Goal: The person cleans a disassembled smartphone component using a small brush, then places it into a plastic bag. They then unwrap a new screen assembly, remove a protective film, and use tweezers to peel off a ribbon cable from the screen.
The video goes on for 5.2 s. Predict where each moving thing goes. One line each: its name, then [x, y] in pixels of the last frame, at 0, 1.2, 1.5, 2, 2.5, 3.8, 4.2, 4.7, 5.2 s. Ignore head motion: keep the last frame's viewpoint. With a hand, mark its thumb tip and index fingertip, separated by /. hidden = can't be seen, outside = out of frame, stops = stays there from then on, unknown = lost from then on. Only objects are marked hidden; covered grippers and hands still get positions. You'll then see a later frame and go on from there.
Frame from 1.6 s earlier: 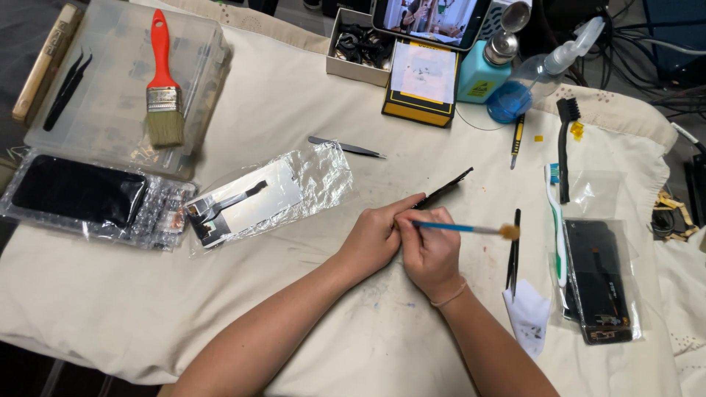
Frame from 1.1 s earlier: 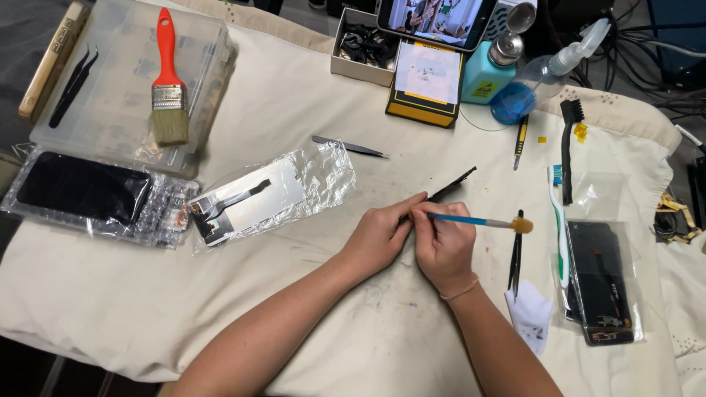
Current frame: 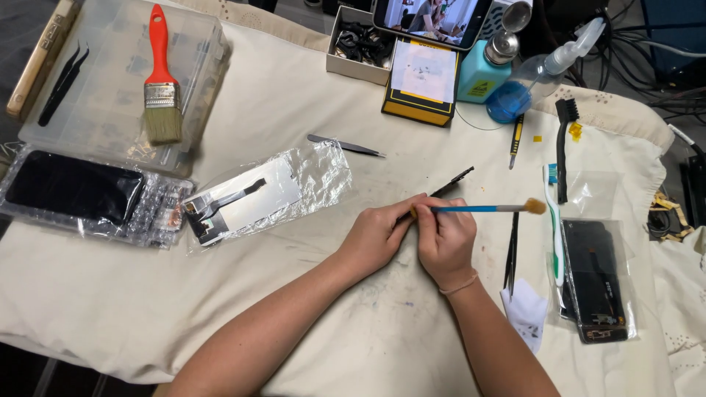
blue double-ended small brush: [477, 208] [485, 208] [493, 203] [518, 189] [550, 169] [535, 171] [506, 196] [492, 199] [457, 231]
black smartphone mid-frame: [443, 190] [443, 191] [444, 189] [432, 200] [433, 197] [434, 196] [428, 200] [440, 189] [441, 193]
right hand: [424, 205]/[417, 205] [424, 203]/[418, 206] [432, 196]/[425, 202] [456, 181]/[445, 190] [491, 165]/[474, 174] [477, 170]/[465, 177] [444, 187]/[436, 194] [434, 194]/[428, 201] [402, 221]/[399, 226]

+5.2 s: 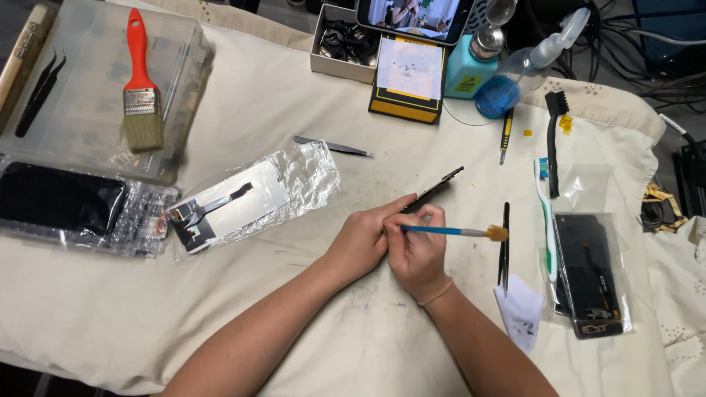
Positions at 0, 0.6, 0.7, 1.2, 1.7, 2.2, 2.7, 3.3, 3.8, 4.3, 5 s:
blue double-ended small brush: [447, 230] [447, 226] [466, 217] [482, 206] [510, 188] [524, 189] [545, 174] [556, 195] [532, 244] [531, 212] [491, 250]
black smartphone mid-frame: [430, 192] [429, 193] [431, 192] [431, 191] [421, 200] [422, 198] [424, 196] [419, 204] [388, 220] [384, 234] [385, 235]
left hand: [396, 222]/[411, 195] [392, 220]/[410, 194] [397, 222]/[413, 193] [400, 219]/[418, 188] [398, 219]/[419, 190] [399, 218]/[419, 190] [398, 219]/[418, 191] [408, 227]/[419, 196] [409, 248]/[419, 193] [363, 263]/[416, 205] [371, 262]/[415, 212]
right hand: [391, 222]/[388, 227] [396, 217]/[394, 221] [410, 208]/[403, 214] [424, 200]/[413, 204] [449, 184]/[436, 191] [461, 179]/[447, 185] [485, 166]/[470, 169] [491, 172]/[475, 174] [425, 229]/[409, 235] [437, 204]/[419, 207] [410, 238]/[397, 240]

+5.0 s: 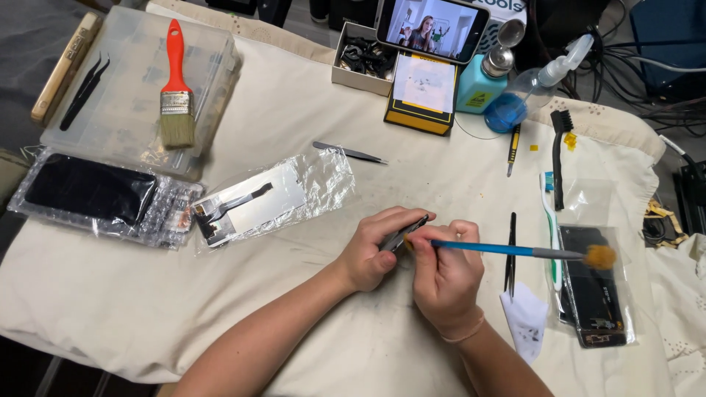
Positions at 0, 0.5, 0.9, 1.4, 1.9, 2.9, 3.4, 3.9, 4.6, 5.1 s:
blue double-ended small brush: [502, 249] [482, 275] [491, 270] [514, 239] [540, 205] [446, 170] stops
black smartphone mid-frame: [402, 234] [403, 232] [403, 234] [404, 239] [406, 241] [423, 185] [427, 191] [415, 199] [383, 219] [387, 225]
white-backed phone screen: [248, 204] [248, 204] [248, 204] [248, 204] [248, 204] [248, 204] [248, 204] [248, 204] [248, 204] [299, 226]
crinkled clear plastic bag: [275, 197] [275, 197] [275, 197] [275, 197] [275, 197] [273, 200] [286, 201] [287, 201] [289, 214] [305, 220]
left hand: [389, 257]/[429, 215] [383, 256]/[428, 215] [383, 258]/[429, 216] [395, 264]/[433, 211] [397, 266]/[433, 213] [370, 204]/[363, 180] [357, 205]/[352, 206] [355, 197]/[353, 197] [363, 230]/[359, 231] [320, 207]/[323, 177]
right hand: [425, 237]/[411, 239] [405, 254]/[395, 255] [417, 247]/[405, 245] [434, 227]/[422, 232] [452, 209]/[437, 220] [451, 196]/[455, 187] [457, 198]/[465, 186] [441, 208]/[453, 194] [408, 222]/[412, 210] [416, 221]/[415, 208]

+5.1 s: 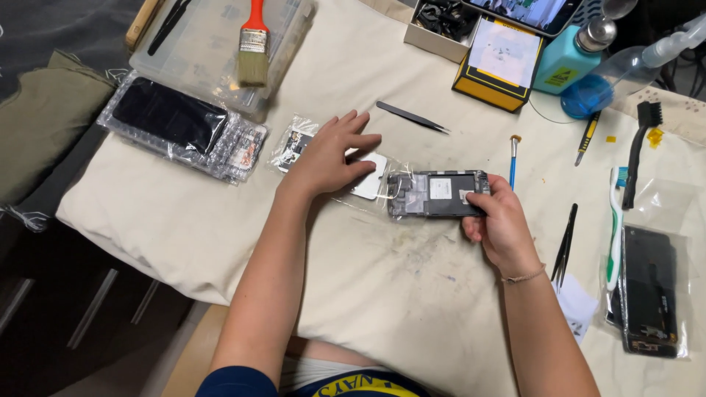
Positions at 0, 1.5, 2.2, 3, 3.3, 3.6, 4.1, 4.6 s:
black smartphone mid-frame: [438, 194] [403, 149] [408, 168] [398, 174] [411, 174] [413, 177] [406, 165] [156, 88]
white-backed phone screen: [359, 176] [361, 136] [404, 165] [394, 165] [411, 164] [416, 169] [410, 166] [145, 85]
crinkled clear plastic bag: [355, 179] [373, 147] [404, 166] [394, 180] [407, 184] [414, 181] [412, 169] [152, 89]
left hand: [377, 164]/[383, 135] [375, 130]/[372, 98] [396, 151]/[400, 130] [368, 147]/[375, 157] [401, 171]/[397, 130] [384, 164]/[397, 150] [374, 157]/[386, 140] [127, 116]/[120, 98]
right hand: [471, 194]/[470, 180] [442, 114]/[437, 75] [455, 168]/[515, 91] [442, 170]/[430, 186] [447, 183]/[427, 195] [458, 204]/[438, 190] [431, 206]/[440, 178] [437, 199]/[446, 175]

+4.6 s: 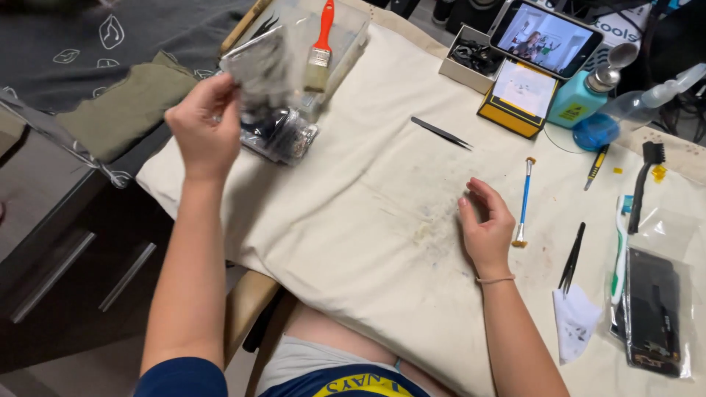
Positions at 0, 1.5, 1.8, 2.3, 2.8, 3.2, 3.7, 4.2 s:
white-backed phone screen: [260, 68] hidden hidden hidden hidden hidden [240, 104] [240, 104]
crinkled clear plastic bag: [263, 73] hidden hidden hidden hidden hidden [247, 110] [247, 110]
silver-backed phone screen with ribbon cable: [654, 311] [651, 291] [662, 302] outside [546, 235] [516, 182] [502, 194] [491, 190]
smooth clear plastic sleeve: [657, 293] [657, 283] [668, 293] outside [544, 233] [515, 187] [490, 202] [482, 197]
left hand: [234, 93]/[235, 78] [485, 191]/[495, 187] [477, 181]/[483, 178] [476, 178]/[482, 177] [498, 213]/[510, 194] [472, 177]/[473, 166] [481, 162]/[478, 178] [482, 185]/[482, 183]
right hand: [463, 200]/[473, 180] [615, 285]/[688, 300] [632, 300]/outside outside [534, 234]/[566, 209] [534, 197]/[588, 184] [543, 266]/[563, 211] [576, 245]/[520, 192]

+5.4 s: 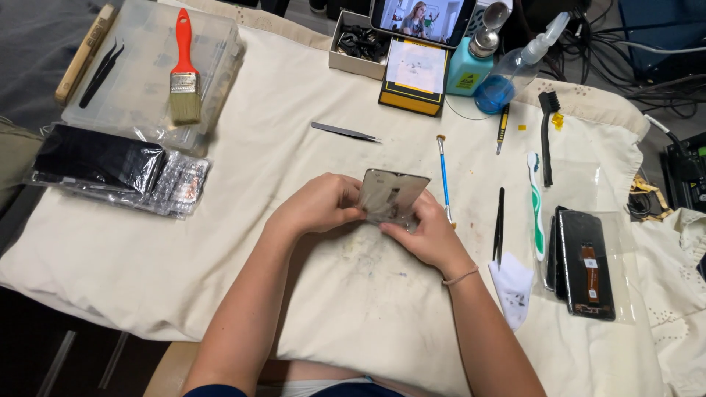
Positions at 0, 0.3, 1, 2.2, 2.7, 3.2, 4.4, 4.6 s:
silver-backed phone screen with ribbon cable: [390, 196] [408, 196] [428, 162] [433, 160] [416, 172] [390, 175] [379, 208] [369, 218]
smooth clear plastic sleeve: [388, 205] [401, 205] [368, 156] [260, 92] [253, 99] stops
left hand: [364, 218]/[365, 218] [366, 209]/[372, 204] [318, 138]/[324, 138] [217, 158]/[235, 152] [224, 142]/[201, 164] [388, 180]/[385, 165] [378, 196]/[367, 160] [376, 188]/[367, 163]
right hand: [379, 225]/[388, 210] [454, 190]/[456, 173] [468, 178]/[467, 169] [451, 192]/[479, 166] [419, 203]/[447, 195] [396, 208]/[419, 180] [417, 202]/[413, 201] [401, 213]/[395, 212]

